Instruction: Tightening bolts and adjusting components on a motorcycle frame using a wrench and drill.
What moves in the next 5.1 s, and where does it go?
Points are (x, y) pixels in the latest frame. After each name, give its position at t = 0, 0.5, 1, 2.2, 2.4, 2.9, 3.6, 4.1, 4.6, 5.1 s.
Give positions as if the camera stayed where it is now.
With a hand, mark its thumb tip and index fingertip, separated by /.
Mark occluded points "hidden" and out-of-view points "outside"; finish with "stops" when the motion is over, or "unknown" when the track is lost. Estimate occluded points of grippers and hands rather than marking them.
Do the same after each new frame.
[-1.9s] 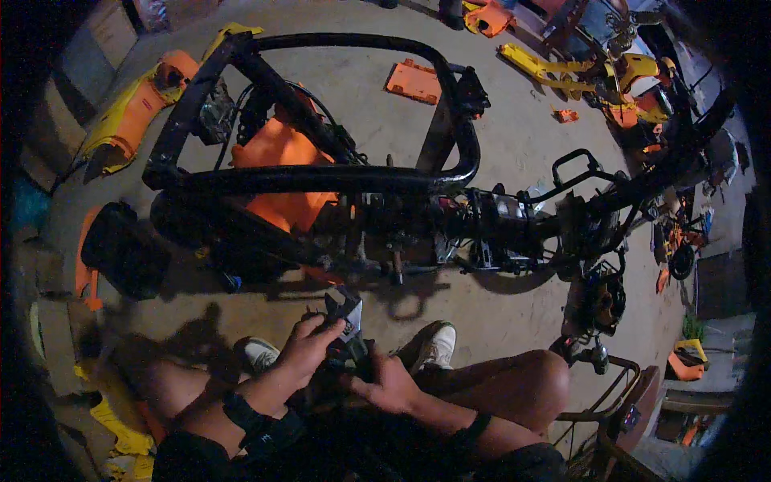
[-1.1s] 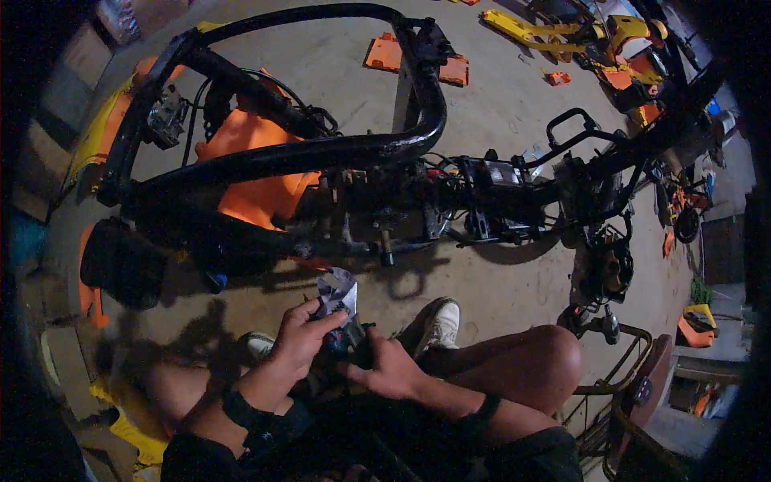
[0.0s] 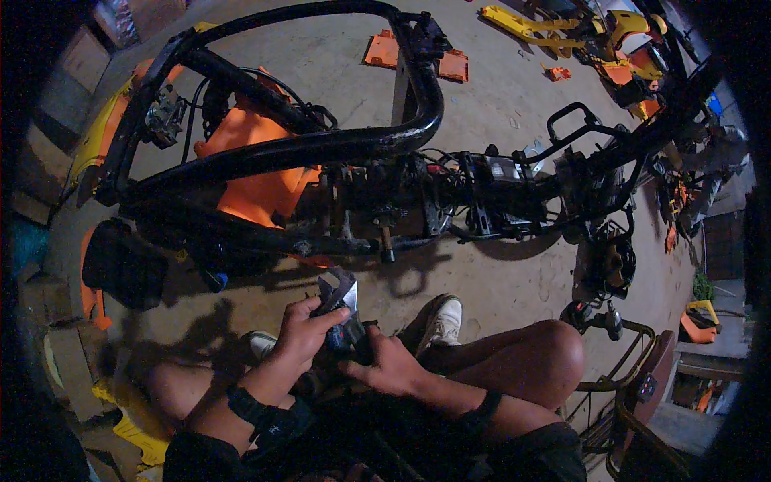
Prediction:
large adjustable wrench: (353, 331) (353, 331) (351, 330) (370, 335) (380, 334) (385, 329) (381, 324) (374, 318) (387, 327) (318, 340)
left hand: (345, 311)/(344, 305) (346, 312)/(345, 311) (343, 314)/(342, 309) (365, 313)/(361, 317) (376, 311)/(374, 310) (385, 300)/(384, 297) (385, 292)/(384, 293) (377, 289)/(378, 287) (382, 296)/(383, 293) (311, 286)/(315, 275)
right hand: (344, 366)/(366, 341) (345, 366)/(369, 338) (343, 365)/(365, 339) (357, 366)/(381, 346) (365, 354)/(381, 341) (370, 343)/(387, 337) (365, 340)/(379, 331) (358, 329)/(366, 324) (370, 353)/(383, 337) (307, 375)/(331, 337)

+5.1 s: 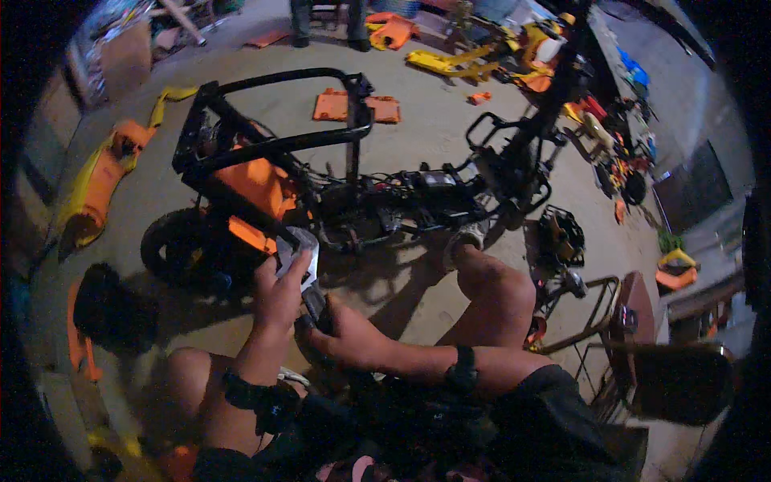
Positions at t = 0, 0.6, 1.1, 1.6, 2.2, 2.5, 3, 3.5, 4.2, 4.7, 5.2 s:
large adjustable wrench: (313, 302) (333, 317) (332, 308) (327, 302) (330, 298) stops
left hand: (305, 254)/(306, 251) (337, 301)/(319, 288) (336, 291)/(318, 280) (326, 282)/(306, 268) (326, 287)/(303, 266) (327, 280)/(304, 264) (322, 273)/(308, 265) (326, 267)/(310, 259) (321, 266)/(305, 261) stops
right hand: (308, 335)/(322, 308) (325, 348)/(325, 346) (320, 342)/(321, 345) (319, 331)/(319, 326) (328, 322)/(330, 312) (338, 317)/(332, 297) stops

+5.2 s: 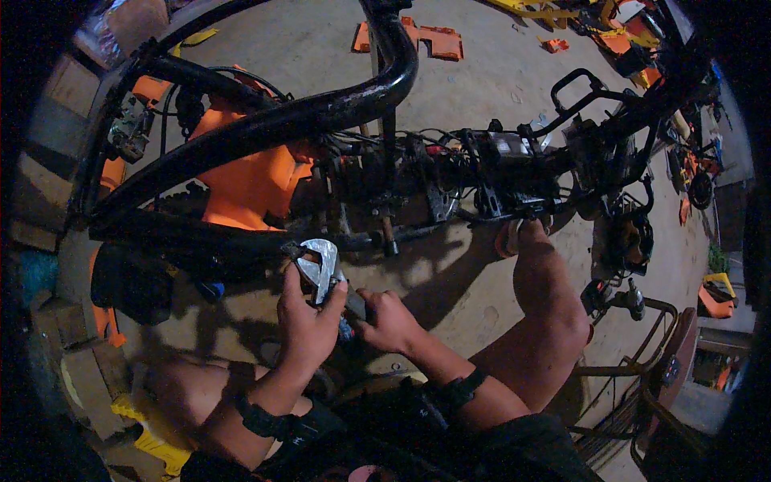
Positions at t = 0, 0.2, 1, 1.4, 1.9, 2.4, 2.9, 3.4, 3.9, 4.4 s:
large adjustable wrench: (352, 301) (353, 301) (350, 301) (348, 302) (347, 304) (346, 308) (343, 307) (340, 307) (336, 302) (331, 305)
left hand: (337, 283)/(315, 258) (335, 282)/(310, 256) (330, 285)/(307, 256) (332, 286)/(314, 259) (330, 288)/(306, 261) (334, 286)/(310, 261) (332, 284)/(311, 261) (329, 280)/(308, 263) (325, 278)/(309, 260) (320, 279)/(305, 268)
right hand: (360, 325)/(355, 294) (359, 323)/(358, 298) (353, 323)/(354, 301) (354, 323)/(353, 301) (349, 325)/(351, 306) (341, 329)/(344, 312) (339, 327)/(343, 308) (336, 326)/(339, 309) (332, 324)/(337, 304) (331, 326)/(329, 309)

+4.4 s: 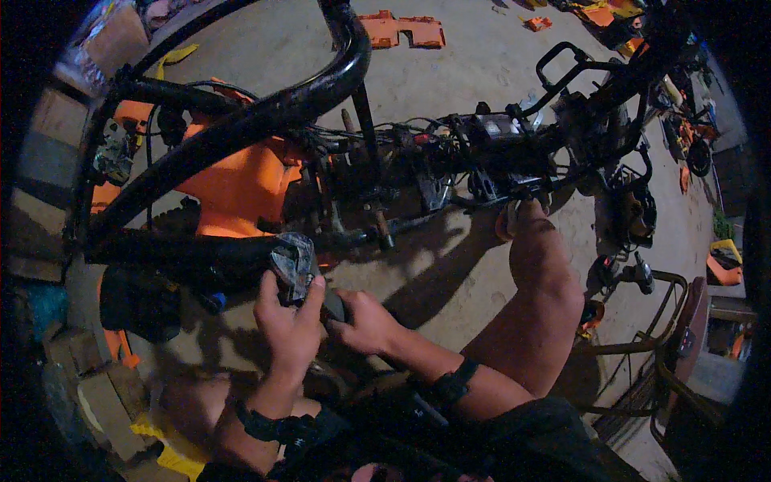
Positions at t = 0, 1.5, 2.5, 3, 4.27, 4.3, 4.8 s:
large adjustable wrench: (331, 304) (320, 305) (331, 361) (334, 359) (348, 340) stops
left hand: (316, 278)/(300, 269) (313, 276)/(298, 266) (322, 333)/(306, 314) (328, 327)/(311, 310) (339, 296)/(330, 282) stops
right hand: (333, 324)/(331, 308) (317, 325)/(325, 306) (318, 385)/(319, 369) (339, 341)/(330, 369) (353, 320)/(336, 337) (353, 320)/(335, 336) (347, 321)/(330, 330)

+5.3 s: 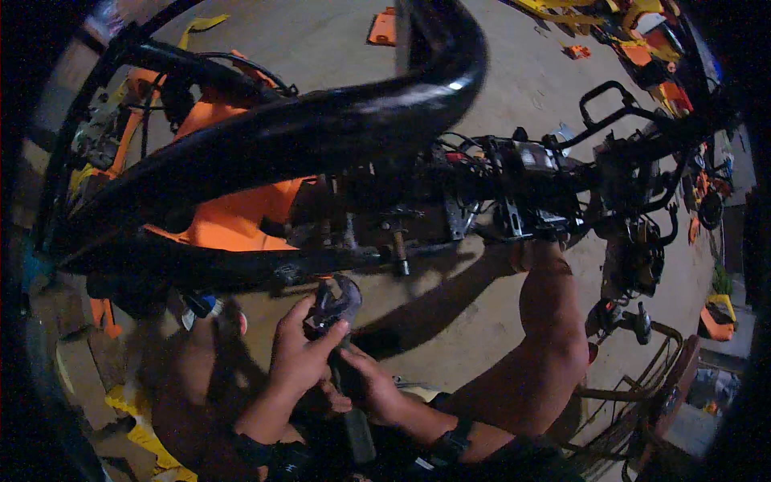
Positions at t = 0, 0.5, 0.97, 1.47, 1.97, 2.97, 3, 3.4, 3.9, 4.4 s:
large adjustable wrench: (341, 365) (332, 357) (309, 339) (295, 330) (296, 340) (290, 328) (294, 327) (303, 341) (332, 367) (339, 370)
left hand: (342, 318)/(328, 298) (323, 317)/(315, 294) (316, 314)/(298, 286) (303, 309)/(294, 281) (306, 315)/(294, 283) (285, 289)/(281, 265) (281, 285)/(280, 263) (306, 306)/(291, 263) (321, 325)/(306, 285) (322, 318)/(301, 282)
right hand: (343, 349)/(325, 354) (332, 344)/(316, 351) (302, 338)/(283, 336) (299, 327)/(281, 322) (297, 336)/(280, 330) (323, 333)/(303, 357) (323, 332)/(303, 356) (321, 334)/(302, 360) (335, 359)/(316, 376) (345, 357)/(324, 354)

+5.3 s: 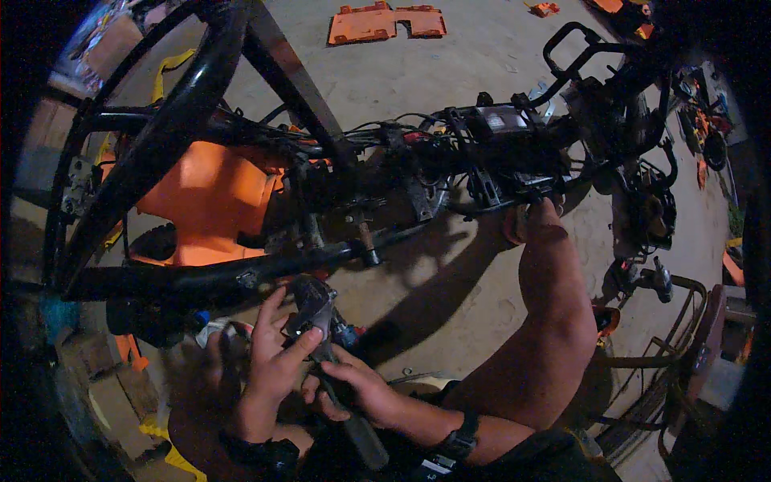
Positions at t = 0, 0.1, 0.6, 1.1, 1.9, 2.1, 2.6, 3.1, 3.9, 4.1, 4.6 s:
left hand: (317, 333)/(288, 288) (314, 332)/(287, 291) (301, 325)/(281, 292) (301, 337)/(287, 309) (300, 329)/(275, 299) (307, 332)/(285, 303) (309, 329)/(283, 303) (307, 333)/(271, 302) (310, 329)/(284, 304) stops
right hand: (323, 361)/(307, 353) (320, 362)/(304, 353) (320, 368)/(303, 352) (313, 378)/(302, 356) (327, 363)/(315, 352) (324, 365)/(315, 354) (323, 362)/(312, 354) (321, 360)/(308, 353) (321, 354)/(309, 342) stops

